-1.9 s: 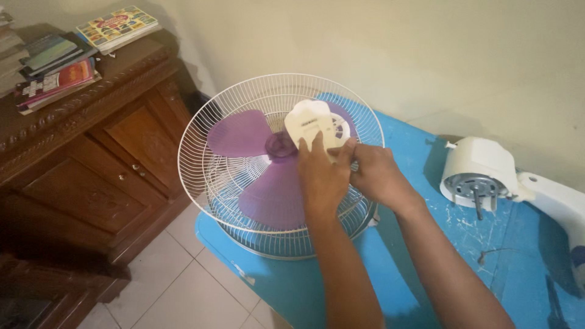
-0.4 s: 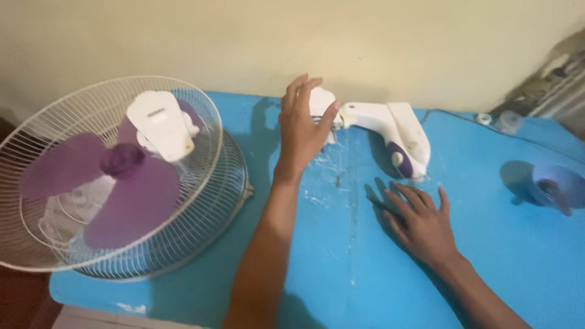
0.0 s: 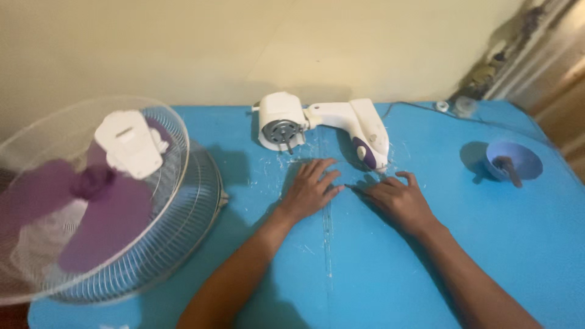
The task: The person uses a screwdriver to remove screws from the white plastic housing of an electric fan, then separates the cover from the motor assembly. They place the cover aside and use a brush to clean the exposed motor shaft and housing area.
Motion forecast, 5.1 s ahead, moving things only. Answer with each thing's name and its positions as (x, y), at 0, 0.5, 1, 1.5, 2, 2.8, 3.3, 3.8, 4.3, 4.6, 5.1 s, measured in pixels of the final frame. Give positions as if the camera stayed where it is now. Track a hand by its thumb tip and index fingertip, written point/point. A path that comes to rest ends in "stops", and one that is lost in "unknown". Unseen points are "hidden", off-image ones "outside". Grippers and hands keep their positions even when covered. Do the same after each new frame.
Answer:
white fan motor assembly with arm: (315, 114) (315, 114) (315, 114) (315, 114) (315, 114) (315, 114) (213, 157) (222, 159) (227, 156) (237, 158) (251, 157)
small wooden-handled brush: (511, 172) (511, 172) (442, 131) (438, 130) (398, 120) (269, 186) (271, 168) (238, 166) (243, 162) (271, 151) (315, 128)
screwdriver with flag-pattern handle: (358, 189) (365, 175) (360, 188) (360, 188) (360, 188) (317, 213) (321, 222) stops
left hand: (342, 189)/(338, 173) (323, 191)/(321, 179) (300, 205)/(297, 194) (298, 206)/(294, 195) (299, 209)/(300, 188) (267, 192)/(261, 182) (235, 180)/(197, 169) (233, 185)/(195, 167) (234, 187)/(196, 166) (230, 189)/(195, 165) (227, 187)/(197, 167)
right hand: (371, 202)/(367, 193) (368, 166)/(373, 164) (426, 144)/(446, 136) (419, 138)/(422, 129) (380, 156)/(371, 148) (323, 190)/(315, 179) (331, 165)/(326, 151) (292, 165)/(293, 145) (301, 161)/(296, 144) (316, 153)/(311, 139) (334, 137)/(333, 121)

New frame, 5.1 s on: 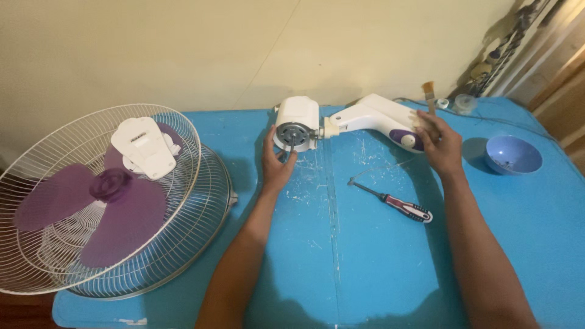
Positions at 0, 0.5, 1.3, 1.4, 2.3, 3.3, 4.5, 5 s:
white fan motor assembly with arm: (334, 125) (335, 127) (345, 129) (347, 130) (354, 129) stops
small wooden-handled brush: (431, 101) (436, 100) (464, 98) (474, 97) (340, 150) (333, 160) (335, 155) (338, 151)
left hand: (294, 152)/(273, 125) (297, 155)/(277, 126) (304, 159)/(289, 129) (309, 161)/(291, 131) (312, 161)/(309, 147) (298, 150)/(292, 142) (305, 156)/(283, 134) (309, 165)/(290, 131)
right hand: (416, 130)/(421, 113) (421, 127)/(425, 112) (435, 122)/(450, 112) (450, 113)/(457, 103) (340, 177)/(336, 156) (337, 178)/(336, 166) (344, 173)/(340, 161) (342, 177)/(333, 164)

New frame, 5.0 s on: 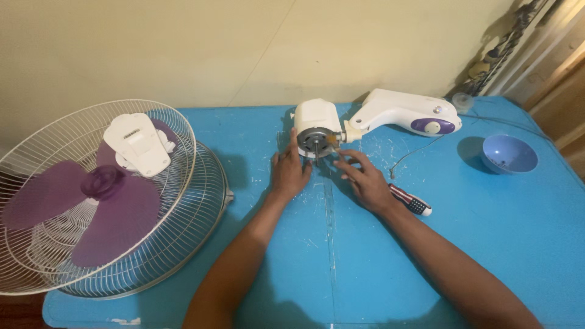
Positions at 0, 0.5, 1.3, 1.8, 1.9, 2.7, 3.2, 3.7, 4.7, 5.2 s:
small wooden-handled brush: (338, 151) (341, 149) (327, 162) (331, 152) (331, 150) (335, 150) (334, 149) stops
left hand: (309, 164)/(289, 129) (310, 164)/(289, 130) (309, 164)/(290, 129) (312, 164)/(293, 128) (317, 165)/(306, 129) (322, 167)/(319, 152) (324, 164)/(315, 152) (325, 166)/(319, 147) (325, 166)/(315, 154) (325, 166)/(316, 151)
right hand: (342, 177)/(334, 164) (335, 185)/(330, 165) (331, 189)/(325, 171) (331, 186)/(325, 165) (331, 187)/(325, 164) (335, 185)/(328, 162) stops

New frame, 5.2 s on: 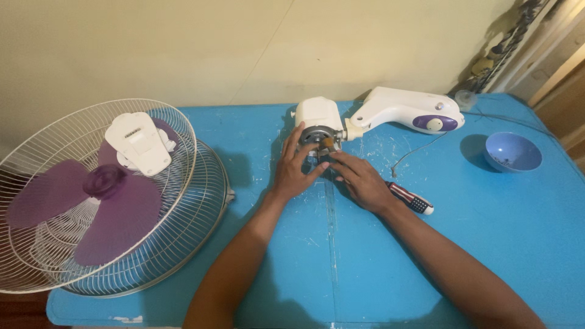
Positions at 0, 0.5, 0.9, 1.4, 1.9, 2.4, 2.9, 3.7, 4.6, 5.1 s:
left hand: (326, 164)/(317, 149) (325, 165)/(314, 158) (325, 164)/(312, 162) (313, 152)/(311, 154) (308, 150)/(308, 149) (309, 151)/(308, 147) (310, 152)/(309, 148) (311, 152)/(309, 148) (324, 166)/(329, 155) (321, 160)/(323, 156)
right hand: (336, 181)/(331, 164) (334, 181)/(330, 165) (337, 177)/(334, 162) (341, 177)/(335, 166) (342, 177)/(334, 165) (347, 171)/(337, 157) (340, 179)/(334, 167) (338, 179)/(333, 167) (331, 189)/(333, 163) (340, 172)/(345, 151)

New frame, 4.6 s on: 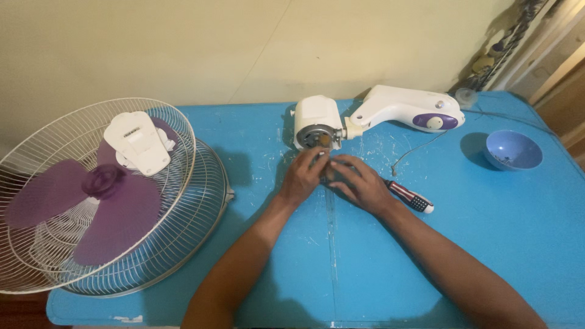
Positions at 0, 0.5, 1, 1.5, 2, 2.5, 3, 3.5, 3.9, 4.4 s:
small wooden-handled brush: (324, 149) (324, 147) (319, 137) (327, 141) (303, 136) (311, 145) (305, 146) (308, 148) (301, 143) (307, 137)
left hand: (324, 165)/(329, 154) (321, 159)/(323, 154) (316, 158)/(324, 149) (321, 160)/(328, 152) (304, 159)/(310, 145) (309, 169)/(315, 154) (303, 167)/(310, 156) (307, 167)/(315, 157) (303, 161)/(308, 152) (309, 163)/(311, 151)
right hand: (331, 187)/(333, 162) (340, 171)/(345, 150) (334, 174)/(339, 149) (331, 178)/(334, 154) stops

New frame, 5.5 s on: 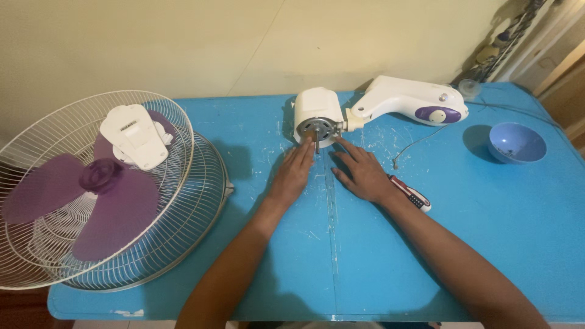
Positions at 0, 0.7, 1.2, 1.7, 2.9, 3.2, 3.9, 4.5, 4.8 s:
small wooden-handled brush: (308, 139) (306, 147) (310, 138) (308, 136) (312, 147) (310, 138) (314, 145) (322, 154) (336, 157)
left hand: (307, 162)/(312, 142) (308, 162)/(311, 153) (307, 157)/(313, 149) (307, 154)/(312, 146) (306, 168)/(312, 157) (306, 157)/(312, 149) (312, 162)/(316, 155) (317, 167)/(324, 159) (327, 177)/(326, 177)
right hand: (335, 173)/(335, 154) (335, 173)/(335, 154) (335, 173)/(336, 155) (335, 173)/(336, 155) (336, 173)/(335, 155) (336, 173)/(336, 154) (336, 173)/(335, 154) (336, 173)/(334, 153) (334, 188)/(330, 167)

